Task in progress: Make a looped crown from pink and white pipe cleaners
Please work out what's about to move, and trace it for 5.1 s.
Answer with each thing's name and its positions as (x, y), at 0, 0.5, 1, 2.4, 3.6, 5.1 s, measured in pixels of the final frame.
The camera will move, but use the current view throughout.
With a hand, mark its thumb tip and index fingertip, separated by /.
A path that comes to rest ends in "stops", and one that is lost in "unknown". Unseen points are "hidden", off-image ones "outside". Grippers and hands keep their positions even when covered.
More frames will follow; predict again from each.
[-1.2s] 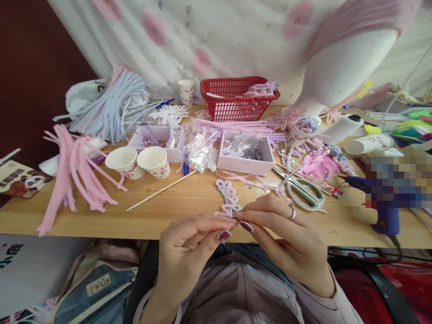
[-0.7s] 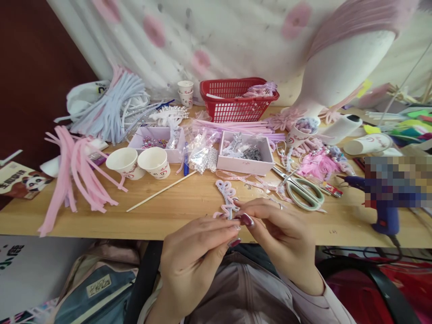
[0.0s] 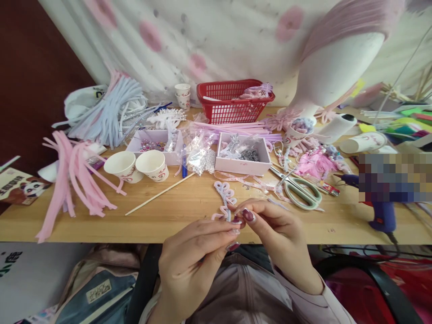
pink and white looped pipe cleaner crown piece: (226, 202) (226, 202) (226, 202) (236, 203) (243, 208) (251, 218)
left hand: (226, 237)/(244, 239) (232, 219)/(239, 216) unknown
right hand: (244, 213)/(237, 217) (234, 217)/(229, 220) (250, 205)/(247, 208) (249, 202)/(246, 206) (252, 203)/(252, 208) (260, 212)/(257, 202)

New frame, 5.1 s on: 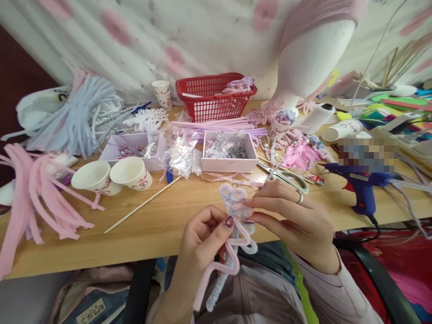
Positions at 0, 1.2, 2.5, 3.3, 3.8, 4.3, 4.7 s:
pink and white looped pipe cleaner crown piece: (236, 229) (239, 233) (246, 229) (239, 225) (232, 217) stops
left hand: (236, 217)/(228, 229) (245, 219)/(231, 233) (252, 221)/(237, 234) (246, 213)/(232, 224) (234, 209)/(226, 215) (231, 211)/(227, 218) (230, 212)/(225, 219)
right hand: (248, 215)/(244, 206) (248, 216)/(246, 208) (251, 217)/(250, 208) (260, 205)/(252, 200) (248, 227)/(257, 223) (255, 216)/(254, 216) (257, 217)/(248, 217)

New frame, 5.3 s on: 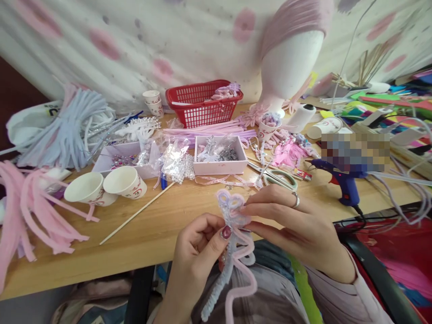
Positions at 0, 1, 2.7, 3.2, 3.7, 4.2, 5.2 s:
pink and white looped pipe cleaner crown piece: (236, 236) (239, 237) (220, 223) (220, 220) (221, 219) (234, 218) (237, 220)
left hand: (233, 225)/(228, 234) (241, 225)/(233, 239) (219, 211)/(217, 222) (217, 209)/(215, 218) (217, 208)/(216, 217) (226, 212)/(227, 219) (234, 208)/(231, 220)

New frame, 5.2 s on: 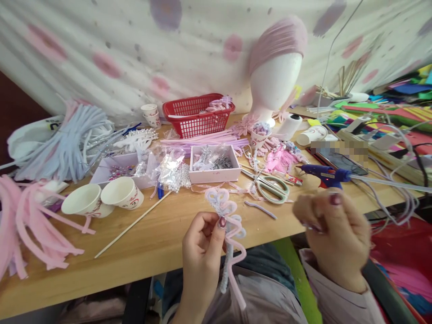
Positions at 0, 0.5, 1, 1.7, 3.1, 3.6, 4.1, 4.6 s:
pink and white looped pipe cleaner crown piece: (230, 227) (228, 232) (231, 237) (232, 245) (232, 241) (236, 241) (236, 244) (232, 241)
left hand: (227, 215)/(225, 227) (223, 219)/(221, 231) (228, 227)/(226, 236) (227, 234)/(225, 246) (229, 235)/(229, 245) (229, 238)/(231, 247) (234, 240)/(230, 251) (228, 230)/(226, 242)

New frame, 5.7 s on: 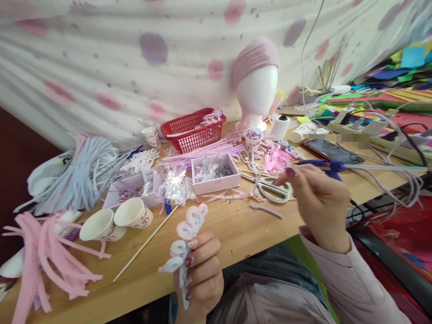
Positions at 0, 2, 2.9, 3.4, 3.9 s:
pink and white looped pipe cleaner crown piece: (185, 245) (231, 252) (241, 240) (231, 233) (241, 230)
left hand: (194, 241)/(187, 249) (227, 237)/(232, 254) (239, 228)/(243, 241) (224, 226)/(224, 227) (233, 234)/(238, 234)

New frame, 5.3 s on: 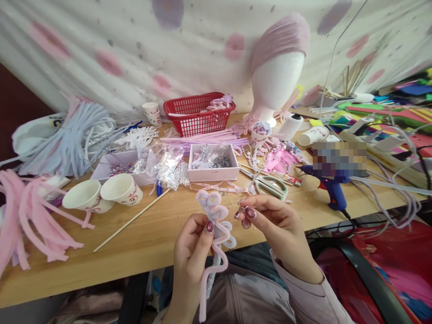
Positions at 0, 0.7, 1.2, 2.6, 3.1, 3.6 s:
pink and white looped pipe cleaner crown piece: (219, 229) (202, 212) (200, 207) stops
left hand: (213, 220)/(214, 228) (194, 210)/(197, 211) (208, 218)/(220, 214) (169, 220)/(184, 250) (204, 228)/(211, 225) (204, 238)/(217, 278)
right hand: (246, 209)/(241, 205) (245, 198)/(226, 203) (240, 209)/(218, 214) (235, 219)/(211, 211) (239, 226)/(215, 207) (268, 229)/(245, 211)

